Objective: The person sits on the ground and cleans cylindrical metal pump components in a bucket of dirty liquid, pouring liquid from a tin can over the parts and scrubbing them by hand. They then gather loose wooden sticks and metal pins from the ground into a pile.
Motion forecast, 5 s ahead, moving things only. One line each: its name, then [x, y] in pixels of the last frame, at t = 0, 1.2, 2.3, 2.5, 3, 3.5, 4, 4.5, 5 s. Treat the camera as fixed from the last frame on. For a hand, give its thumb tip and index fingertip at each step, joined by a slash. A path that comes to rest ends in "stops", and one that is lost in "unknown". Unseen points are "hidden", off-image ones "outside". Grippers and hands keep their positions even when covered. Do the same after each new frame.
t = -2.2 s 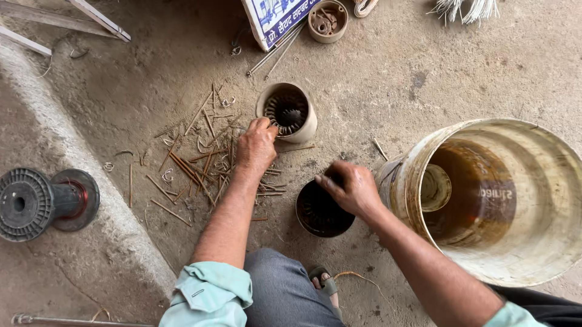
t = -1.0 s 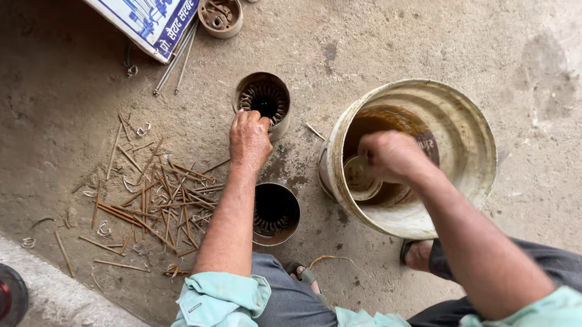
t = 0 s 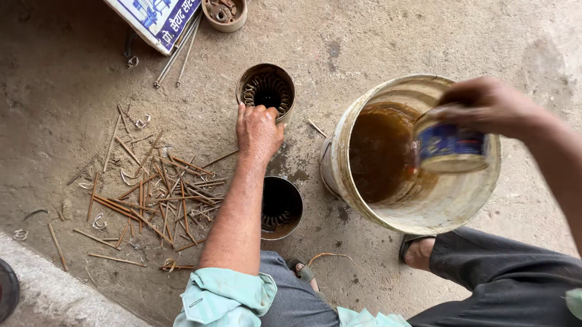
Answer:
beige metal pump stator cylinder: [266, 95] [270, 110] [239, 155] [237, 152] [232, 142] [375, 107] [452, 137] [415, 142] [378, 156]
tin can with blue label: [451, 142] [399, 43] hidden hidden hidden hidden hidden hidden hidden
left hand: [284, 126]/[273, 118] [293, 139]/[277, 132] [227, 171]/[218, 180] [223, 171]/[220, 180] [168, 133]/[170, 161] [251, 109]/[252, 95] [399, 128]/[378, 131] [398, 120]/[371, 128] [405, 124]/[381, 134]
right hand: [436, 114]/[436, 106] [390, 38]/[388, 35] [245, 136]/[273, 114] [246, 137]/[268, 123] [255, 102]/[273, 105] [453, 94]/[455, 63] [492, 144]/[489, 139] [407, 155]/[415, 144] [362, 171]/[367, 161]

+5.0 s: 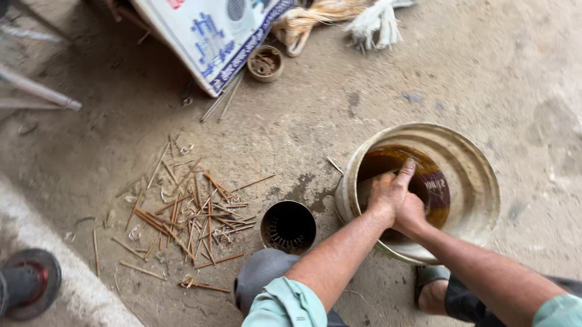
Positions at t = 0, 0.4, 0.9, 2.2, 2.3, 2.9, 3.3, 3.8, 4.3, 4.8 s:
beige metal pump stator cylinder: [391, 195] [396, 199] [413, 197] [380, 205] stops
tin can with blue label: hidden hidden [467, 216] [417, 199] [419, 203] [426, 190] [431, 181] [494, 226] [511, 234] [509, 233]
left hand: [413, 165]/[394, 175] [410, 185]/[383, 168] [383, 214]/[392, 211] [388, 274]/[374, 251] [389, 272]/[370, 253] [392, 273]/[383, 257] [392, 282]/[382, 254] [416, 243]/[402, 245] [419, 253]/[409, 236] [445, 211]/[421, 196]
right hand: [376, 208]/[381, 200] [435, 168]/[436, 164] [452, 241]/[459, 225] [427, 193]/[435, 204] [415, 193]/[421, 203] [399, 199]/[399, 204] [440, 208]/[441, 209] [519, 268]/[526, 259] [539, 283]/[545, 267] [538, 281]/[547, 264]

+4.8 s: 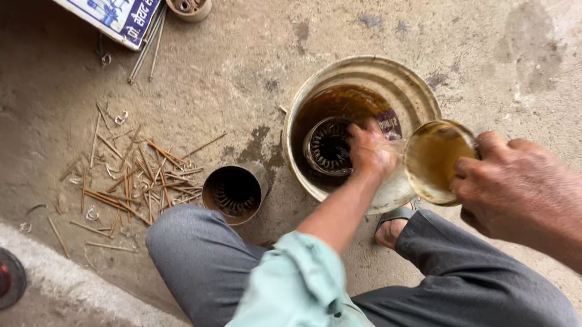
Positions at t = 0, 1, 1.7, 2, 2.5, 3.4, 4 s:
tin can with blue label: [442, 163] [399, 121] [380, 136] [375, 140] [431, 138] [427, 140] [381, 141]
left hand: [393, 144]/[370, 132] [358, 164]/[354, 161] [340, 181]/[342, 174] [344, 171]/[346, 169] [382, 153]/[379, 151] [373, 140]/[357, 133] [354, 166]/[354, 163]
right hand: [464, 208]/[475, 190] [420, 150]/[428, 144] [356, 143]/[360, 147] [371, 136]/[376, 140] [454, 173]/[460, 163] [431, 173]/[420, 168] [372, 144]/[376, 142]

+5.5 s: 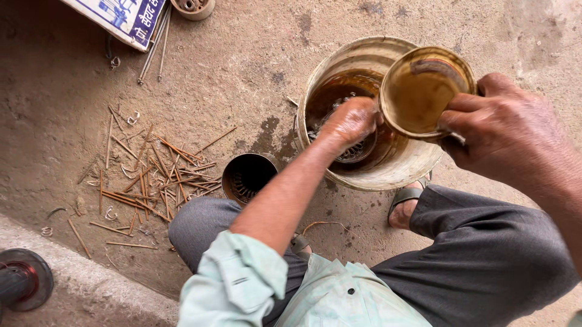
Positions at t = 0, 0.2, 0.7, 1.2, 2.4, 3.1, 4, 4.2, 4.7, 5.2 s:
beige metal pump stator cylinder: [351, 138] [347, 140] [347, 140] hidden [353, 134] [364, 121] [411, 96] [356, 81] [339, 120] [342, 138]
tin can with blue label: [427, 93] [410, 86] [357, 87] [389, 72] [243, 185] [249, 189] stops
left hand: [383, 97]/[375, 122] [360, 78]/[361, 77] [361, 121]/[350, 49] [366, 105]/[408, 61] [235, 176]/[217, 152] [309, 154]/[300, 141] [382, 86]/[370, 80] [410, 94]/[394, 87] [370, 138]/[361, 130] [363, 166]/[362, 165]
right hand: [443, 144]/[445, 129] [414, 135]/[415, 124] [390, 112]/[383, 102] [335, 120]/[328, 101] [352, 168]/[351, 152] [360, 142]/[369, 129] [476, 92]/[460, 86] [420, 75]/[390, 72] [355, 93]/[340, 101] [348, 109]/[339, 121]

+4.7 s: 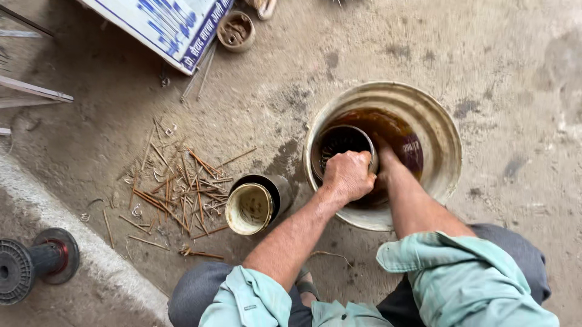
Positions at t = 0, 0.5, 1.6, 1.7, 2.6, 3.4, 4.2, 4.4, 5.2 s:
beige metal pump stator cylinder: [346, 154] [348, 172] [350, 172] [350, 173] [350, 173] [350, 173] [352, 168] [353, 168] [361, 168]
tin can with blue label: [250, 208] [250, 208] [317, 156] [355, 144] [400, 166] [379, 136] [449, 172] [448, 172] [435, 124]
left hand: [373, 176]/[366, 167] [367, 202]/[366, 200] [290, 133]/[295, 132] [350, 109]/[345, 107] [346, 156]/[342, 152] [343, 152]/[342, 148] [405, 142]/[387, 145] [405, 166]/[391, 160] [332, 177]/[338, 169]
right hand: [370, 130]/[356, 135] [363, 144]/[353, 155] [336, 199]/[317, 129] [378, 182]/[367, 145] [393, 155]/[392, 150] [405, 151]/[406, 157] [484, 206]/[482, 193] [480, 195]/[477, 190] [427, 163]/[415, 141]

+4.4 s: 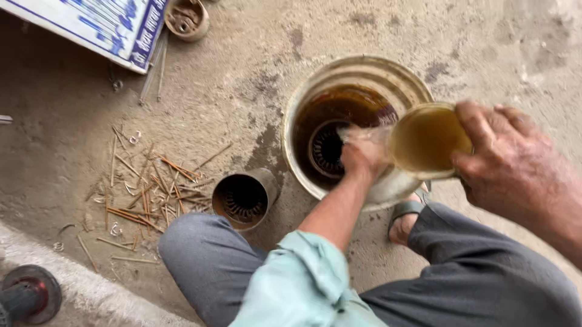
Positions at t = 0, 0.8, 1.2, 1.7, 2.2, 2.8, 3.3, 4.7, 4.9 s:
beige metal pump stator cylinder: [335, 149] [342, 148] [337, 145] [328, 148] [334, 149] [332, 147] [328, 143] [343, 172] [339, 170]
tin can with blue label: [430, 142] [414, 95] [374, 106] [377, 141] [374, 128] [371, 112] [417, 133] [361, 89] [343, 89]
left hand: [385, 141]/[371, 136] [315, 162]/[320, 153] [377, 151]/[372, 148] [327, 173]/[328, 169] [339, 179]/[335, 173] [339, 171]/[341, 170] [360, 139]/[361, 143] [345, 136]/[359, 47] [348, 122]/[365, 71]
right hand: [464, 162]/[461, 156] [411, 137]/[396, 116] [386, 136]/[388, 106] [388, 142]/[395, 136] [359, 134]/[362, 131] [384, 133]/[397, 130] [421, 175]/[410, 165] [328, 118]/[326, 115] [326, 114]/[324, 109]

